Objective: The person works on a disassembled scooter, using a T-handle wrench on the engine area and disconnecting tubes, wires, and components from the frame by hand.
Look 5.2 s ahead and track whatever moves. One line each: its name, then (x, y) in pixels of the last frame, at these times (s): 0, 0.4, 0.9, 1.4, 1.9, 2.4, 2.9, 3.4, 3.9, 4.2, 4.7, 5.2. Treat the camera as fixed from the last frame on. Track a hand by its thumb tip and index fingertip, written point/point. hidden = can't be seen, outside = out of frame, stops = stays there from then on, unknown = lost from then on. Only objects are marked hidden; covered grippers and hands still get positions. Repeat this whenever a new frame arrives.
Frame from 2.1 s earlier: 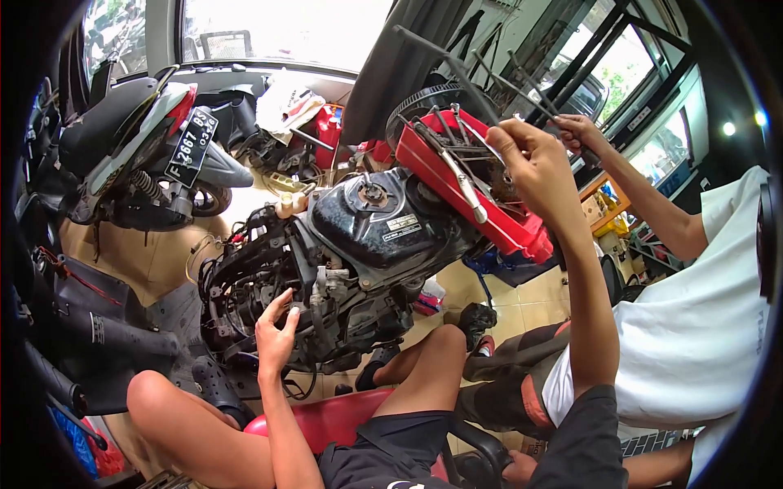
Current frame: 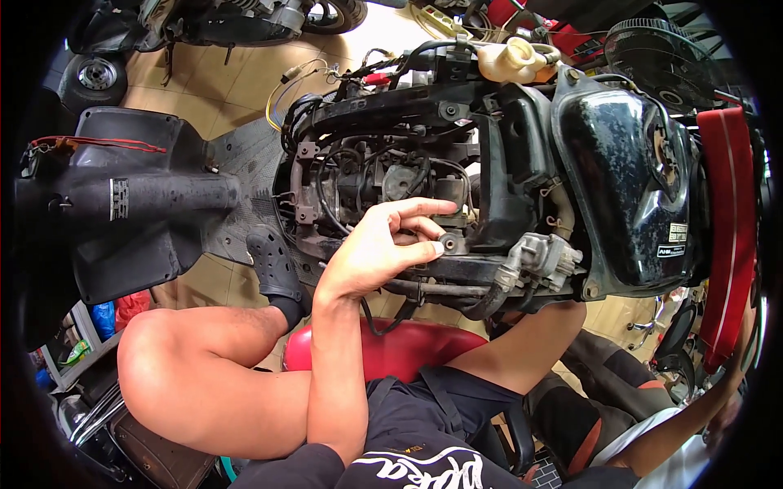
left hand: (430, 251)/(447, 211) (387, 225)/(404, 189) (282, 216)/(286, 209) (302, 220)/(303, 215) (293, 218)/(291, 217) (430, 240)/(436, 223) (434, 233)/(445, 223) (427, 228)/(435, 216) (429, 231)/(436, 219) (422, 232)/(428, 213) (414, 200)/(416, 207) (457, 120)/(451, 104)
right hand: (719, 321)/(721, 310) (665, 399)/(666, 391) (646, 404)/(650, 402) (569, 420)/(559, 412) (429, 366)/(414, 308) (428, 336)/(420, 275) unknown

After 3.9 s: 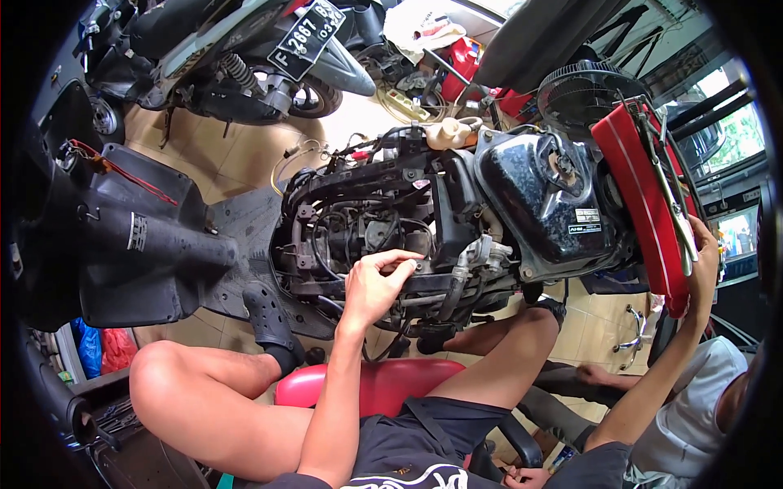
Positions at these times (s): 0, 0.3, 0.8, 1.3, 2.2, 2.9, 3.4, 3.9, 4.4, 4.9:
left hand: (414, 264)/(417, 257) (409, 265)/(411, 253) (400, 243)/(399, 251) (431, 180)/(426, 170) (438, 159)/(436, 134) (425, 163)/(431, 133) (368, 162)/(367, 145) (326, 180)/(327, 176) (362, 223)/(368, 217) (369, 223)/(372, 219)
right hand: (689, 221)/(684, 214) (687, 221)/(682, 219) (711, 202)/(708, 205) (696, 222)/(686, 235) (724, 269)/(731, 258) (653, 320)/(653, 319) (589, 255)/(592, 236) (578, 235)/(578, 219) (594, 231)/(589, 217) (601, 233)/(596, 219)

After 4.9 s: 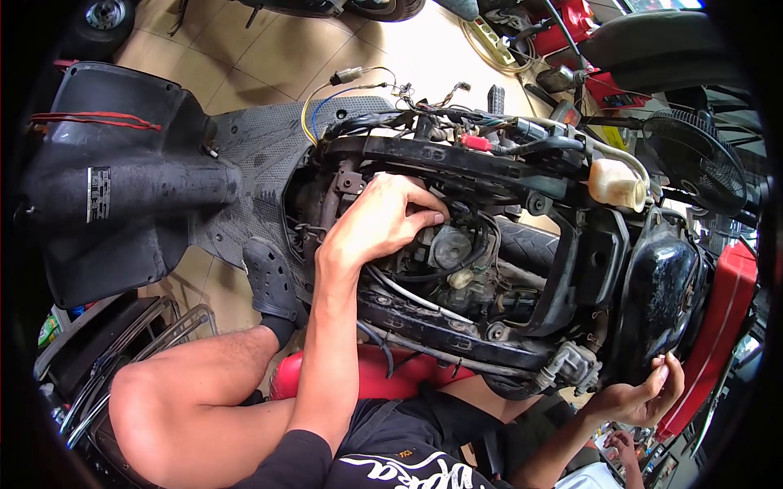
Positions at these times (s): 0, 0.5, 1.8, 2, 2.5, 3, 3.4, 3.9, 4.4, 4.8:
left hand: (438, 218)/(444, 211) (389, 212)/(403, 185) (389, 194)/(390, 192) (383, 194)/(379, 191) (389, 196)/(386, 192) (390, 197)/(390, 193) (390, 196)/(385, 192) (390, 195)/(385, 191) (383, 200)/(384, 191) (384, 197)/(378, 192)

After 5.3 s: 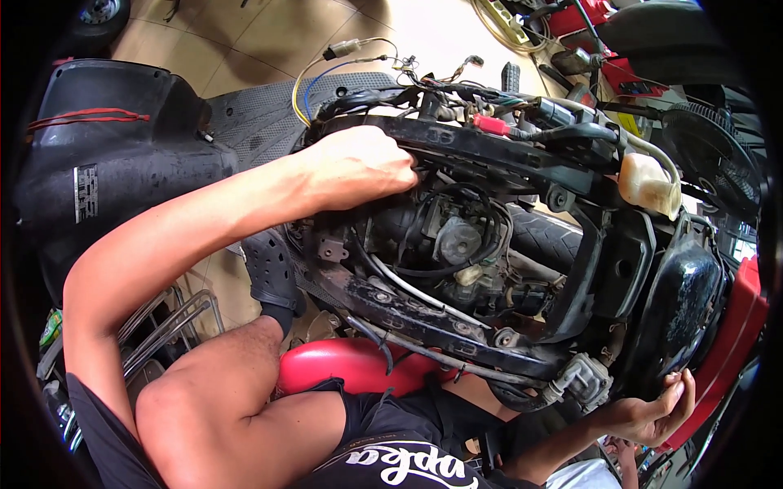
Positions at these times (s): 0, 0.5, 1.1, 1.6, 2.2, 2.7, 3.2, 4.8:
left hand: (390, 185)/(388, 179) (389, 182)/(384, 178) (387, 188)/(385, 183) (392, 184)/(386, 178) (343, 134)/(395, 123) (307, 167)/(314, 153) (300, 210)/(305, 214) (403, 197)/(427, 176)
right hand: (684, 393)/(686, 375) (685, 393)/(690, 375) (682, 391)/(687, 373) (684, 387)/(689, 370) (685, 388)/(688, 372) (684, 390)/(689, 372) (682, 391)/(688, 375) (650, 382)/(648, 362)

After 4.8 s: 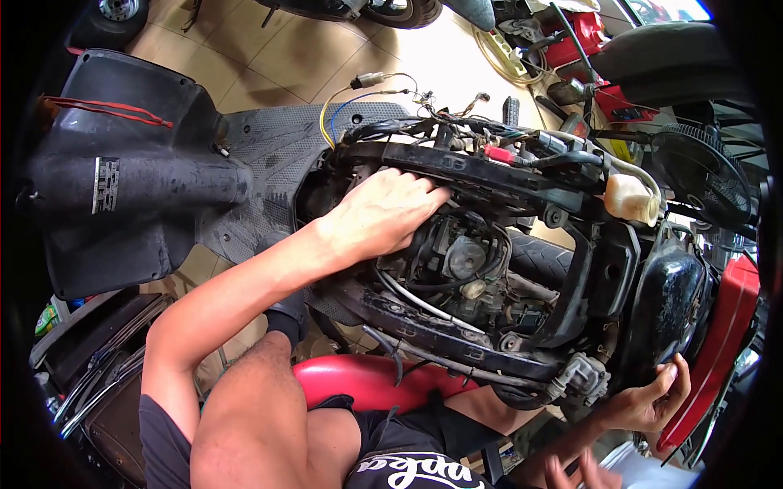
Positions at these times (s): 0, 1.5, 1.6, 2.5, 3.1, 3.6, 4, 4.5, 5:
thick black hose with metal end fitting: (438, 196) (399, 184) (399, 184) (389, 228) (435, 194) stops
left hand: (410, 217)/(431, 198) (404, 196)/(419, 178) (405, 196)/(419, 178) (397, 279)/(424, 266) (320, 207)/(330, 204) (322, 229)/(330, 224) (320, 233)/(326, 226) (365, 244)/(377, 228) (380, 228)/(395, 220)
right hand: (646, 376)/(643, 359) (669, 368)/(680, 352) (669, 368)/(680, 352) (678, 366)/(684, 351) (684, 360)/(687, 345) (682, 358)/(686, 346) (684, 362)/(686, 348) (683, 375)/(687, 359) (683, 381)/(686, 365)

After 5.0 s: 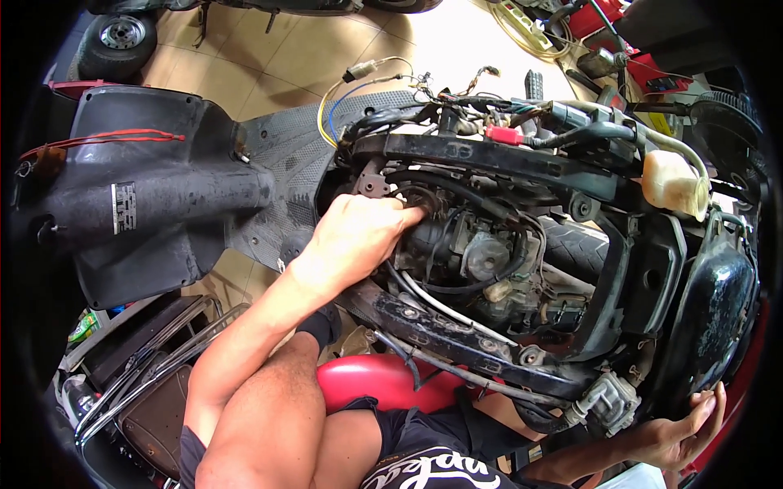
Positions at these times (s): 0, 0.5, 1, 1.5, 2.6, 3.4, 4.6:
left hand: (397, 228)/(413, 217) (400, 230)/(418, 215) (406, 231)/(417, 215) (399, 229)/(412, 212) (351, 252)/(351, 207) (317, 209)/(351, 216) (280, 243)/(298, 224)
right hand: (714, 405)/(720, 387) (714, 401)/(722, 382) (712, 399)/(718, 382) (497, 247)/(506, 200) (402, 283)/(380, 224) (404, 287)/(382, 232) (716, 359)/(720, 344)

